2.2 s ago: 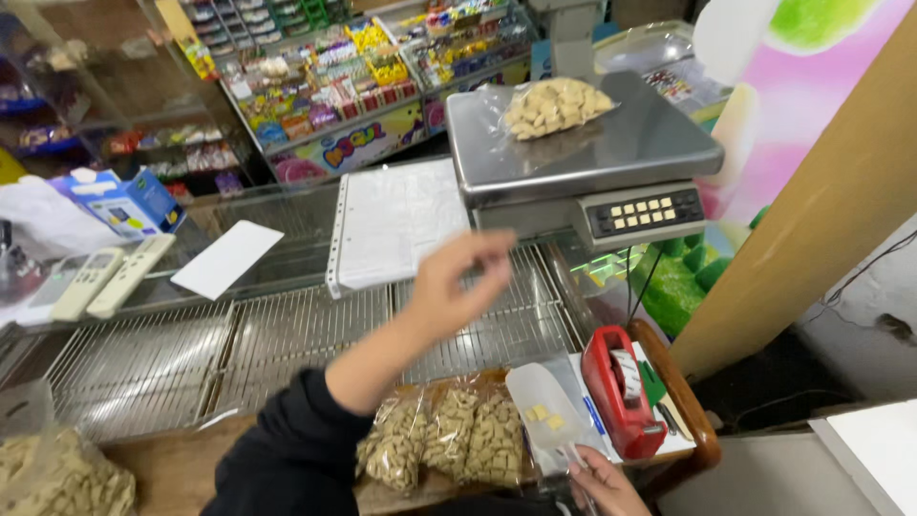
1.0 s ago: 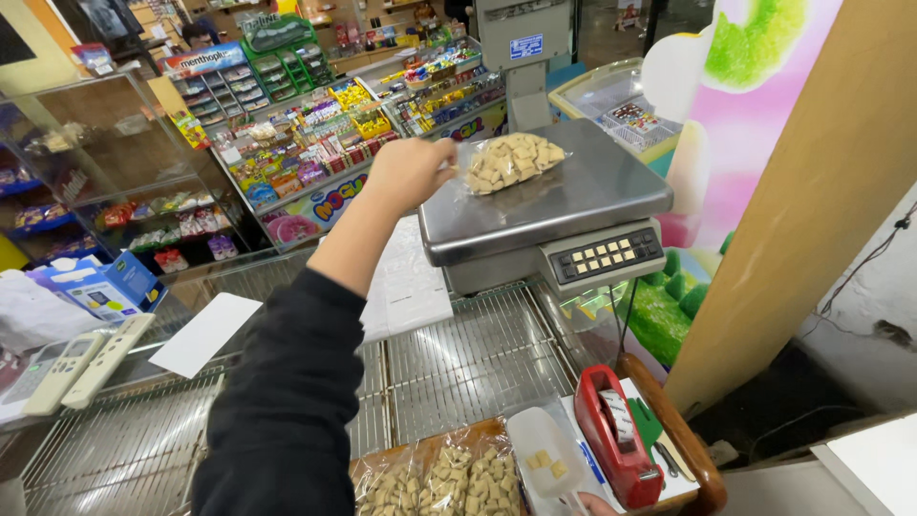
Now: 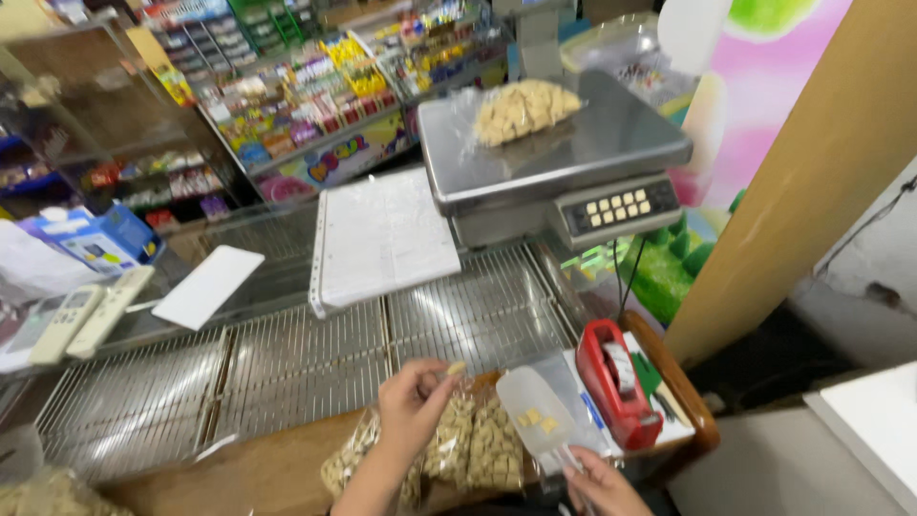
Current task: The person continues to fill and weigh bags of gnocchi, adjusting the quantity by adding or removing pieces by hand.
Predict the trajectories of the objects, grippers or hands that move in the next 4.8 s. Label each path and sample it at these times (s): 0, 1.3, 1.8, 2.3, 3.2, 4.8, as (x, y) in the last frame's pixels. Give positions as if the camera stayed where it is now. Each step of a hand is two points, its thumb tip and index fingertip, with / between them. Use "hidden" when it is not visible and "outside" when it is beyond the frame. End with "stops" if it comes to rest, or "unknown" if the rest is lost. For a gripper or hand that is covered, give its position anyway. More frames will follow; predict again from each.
translucent plastic scoop: (537, 413) (551, 398) (553, 393) (493, 395) (496, 395) hidden
small clear bag of gnocchi: (523, 112) hidden hidden (245, 474) (307, 454) hidden
large clear bag of gnocchi: (50, 496) (50, 496) (50, 496) (50, 496) (50, 496) outside
right hand: (567, 466)/(560, 445) (586, 458)/(571, 444) (590, 455)/(582, 453) (538, 439)/(528, 434) (539, 447)/(530, 441) outside

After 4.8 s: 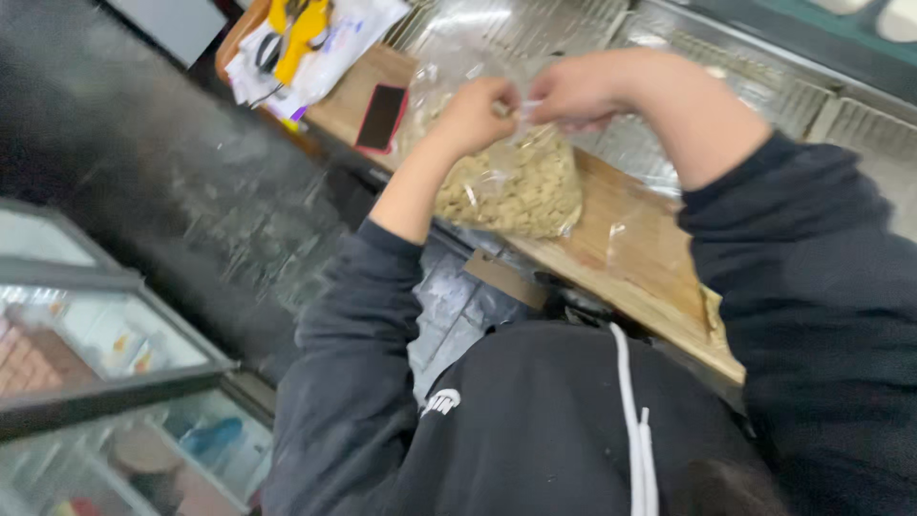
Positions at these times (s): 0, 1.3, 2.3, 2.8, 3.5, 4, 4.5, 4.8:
translucent plastic scoop: hidden (865, 340) outside (861, 287) (872, 281) (913, 269) (847, 204) outside
small clear plastic bag: (635, 241) (635, 241) (596, 226) (699, 249) (696, 285) (741, 291) (724, 318) (718, 325)
large clear bag of gnocchi: (504, 179) (484, 165) stops
left hand: (509, 122)/(514, 110) outside (615, 188)/(611, 182) (690, 258)/(680, 253) (662, 333)/(689, 304) (680, 484)/(709, 445) (722, 313)/(724, 303) (663, 312)/(666, 308)
right hand: (526, 118)/(544, 127) (864, 424)/(856, 412) (903, 450)/(892, 436) (802, 325)/(783, 293) (785, 321)/(779, 317) (829, 313)/(816, 303) (747, 300)/(758, 306) (808, 282)/(807, 284)

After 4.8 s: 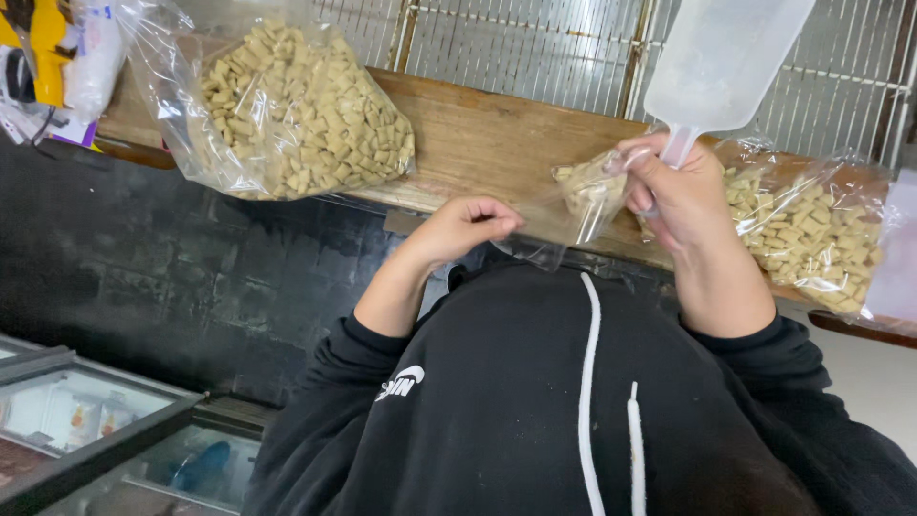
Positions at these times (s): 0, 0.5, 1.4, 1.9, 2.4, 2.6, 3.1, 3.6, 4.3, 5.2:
translucent plastic scoop: (724, 57) (697, 94) (668, 72) (678, 70) (789, 59) (669, 31) (571, 94) (567, 27) (539, 13) (373, 13)
small clear plastic bag: (566, 218) (540, 200) (539, 197) (559, 192) (556, 198) (574, 192) (569, 264) (549, 279) (553, 293) (209, 70)
large clear bag of gnocchi: (294, 112) (294, 112) (294, 112) (294, 112) (294, 112) (294, 112) (294, 112) (294, 112) (294, 112) (275, 107)
left hand: (512, 221)/(518, 214) (480, 175)/(469, 193) (516, 176)/(519, 180) (564, 234)/(535, 211) (541, 214)/(537, 200) (568, 203)/(560, 202) (517, 295)/(487, 299) (507, 264)/(516, 257) (472, 293)/(476, 294) (155, 76)/(175, 82)
right hand: (625, 150)/(626, 152) (625, 171)/(626, 179) (555, 170)/(562, 168) (559, 167)/(571, 176) (620, 178)/(613, 146) (566, 208)/(568, 155) (557, 206)/(572, 224) (570, 242)/(526, 202) (544, 223)/(543, 215) (304, 84)/(313, 46)

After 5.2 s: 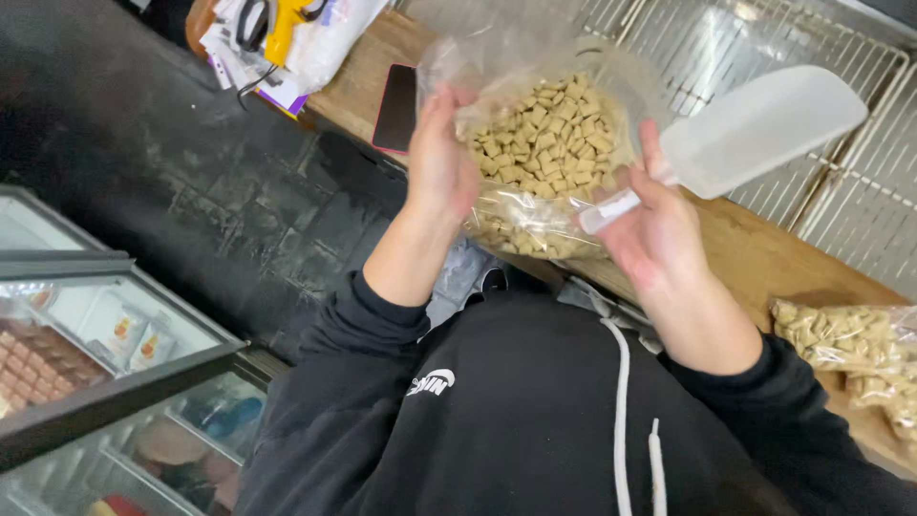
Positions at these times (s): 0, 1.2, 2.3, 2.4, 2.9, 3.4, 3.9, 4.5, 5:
translucent plastic scoop: (759, 129) (555, 122) (563, 158) (559, 155) (560, 155) (569, 154) (603, 163) (632, 142) (634, 142)
small clear plastic bag: (456, 79) (451, 276) (461, 275) (458, 283) (465, 273) (389, 165) (533, 147) (517, 154) (522, 157)
large clear bag of gnocchi: (542, 155) (547, 176) stops
left hand: (450, 94)/(468, 106) (464, 268)/(486, 281) (490, 280)/(492, 275) (491, 282)/(491, 276) (487, 275)/(490, 271) (325, 98)/(328, 54) (535, 103)/(534, 109) (496, 107)/(492, 124) (520, 115)/(521, 121)
right hand: (628, 165)/(639, 123) (617, 136)/(611, 113) (596, 184)/(627, 203) (588, 172)/(622, 189) (571, 166)/(595, 188) (595, 155)/(612, 190) (636, 168)/(638, 194) (681, 157)/(686, 202) (689, 161)/(717, 205)

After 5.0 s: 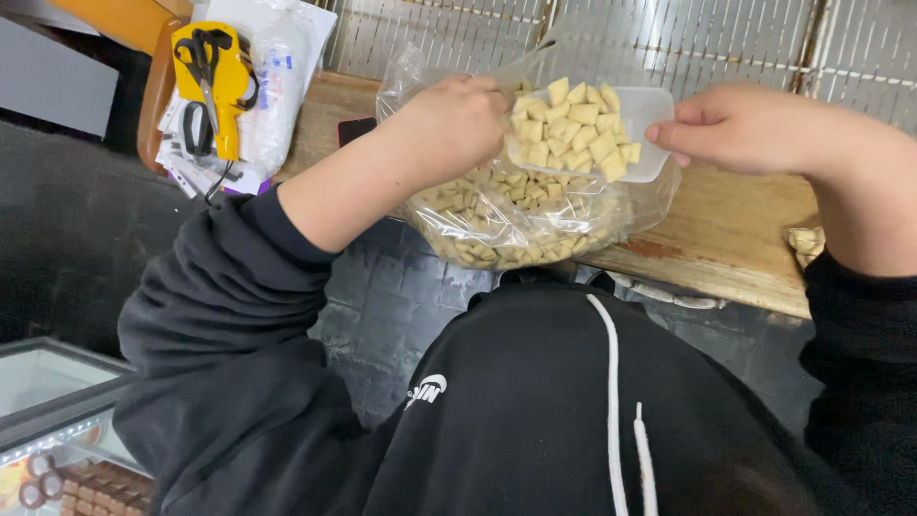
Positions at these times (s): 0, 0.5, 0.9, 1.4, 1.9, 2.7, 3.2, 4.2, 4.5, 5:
translucent plastic scoop: (590, 132) (560, 136) (551, 133) (541, 150) (526, 159) (597, 143) (553, 96) (531, 180) (541, 193) (575, 171)
small clear plastic bag: (487, 179) (481, 184) (492, 180) (496, 186) (493, 181) (467, 150) (488, 192) (491, 200) (482, 195) (470, 160)
left hand: (472, 140)/(475, 145) (491, 184)/(493, 169) (485, 186)/(483, 192) (490, 194)/(491, 198) (499, 175)/(498, 143) (453, 158)/(450, 151) (487, 226)/(491, 213) (483, 224)/(487, 217) (478, 210)/(482, 201) (458, 160)/(455, 146)
right hand: (650, 135)/(693, 168) (597, 139)/(652, 161) (588, 147)/(606, 98) (647, 145)/(636, 170) (650, 142)/(630, 174) (648, 146)/(679, 105) (597, 132)/(594, 133) (568, 179)/(574, 198) (580, 184)/(599, 204) (639, 163)/(655, 188)

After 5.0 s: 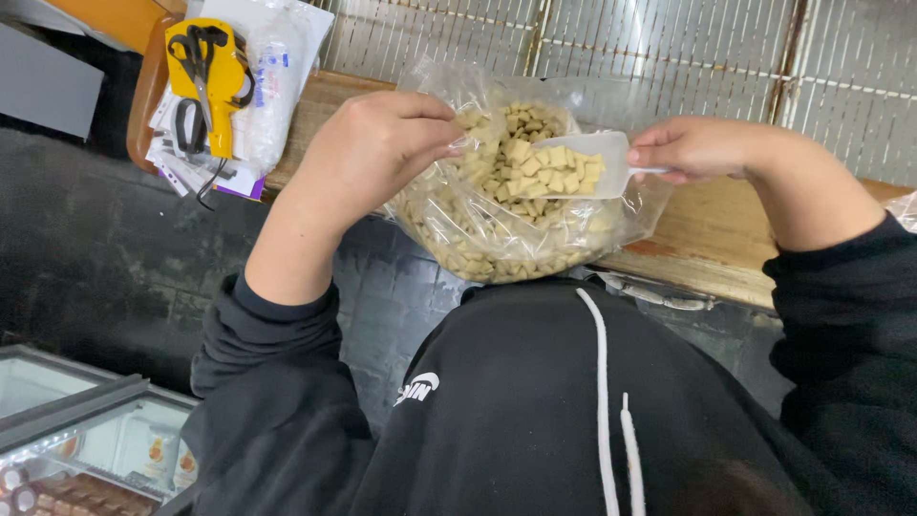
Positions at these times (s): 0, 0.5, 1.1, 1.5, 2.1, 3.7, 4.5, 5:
translucent plastic scoop: (569, 168) (628, 139) (574, 131) (562, 131) (695, 27) (702, 190) (889, 134) (726, 66)
small clear plastic bag: (470, 151) (501, 163) (495, 183) (507, 183) (493, 116) hidden hidden (564, 108)
left hand: (459, 151)/(455, 137) (483, 184)/(479, 174) (488, 186)/(498, 182) (504, 179)/(514, 176) (498, 98)/(489, 91) unknown
right hand: (631, 160)/(647, 184) (723, 127)/(719, 170) (639, 119)/(651, 156) (592, 110)/(656, 103) (779, 48)/(828, 54) (762, 244)/(755, 275) (739, 184)/(721, 216) (611, 169)/(613, 155)

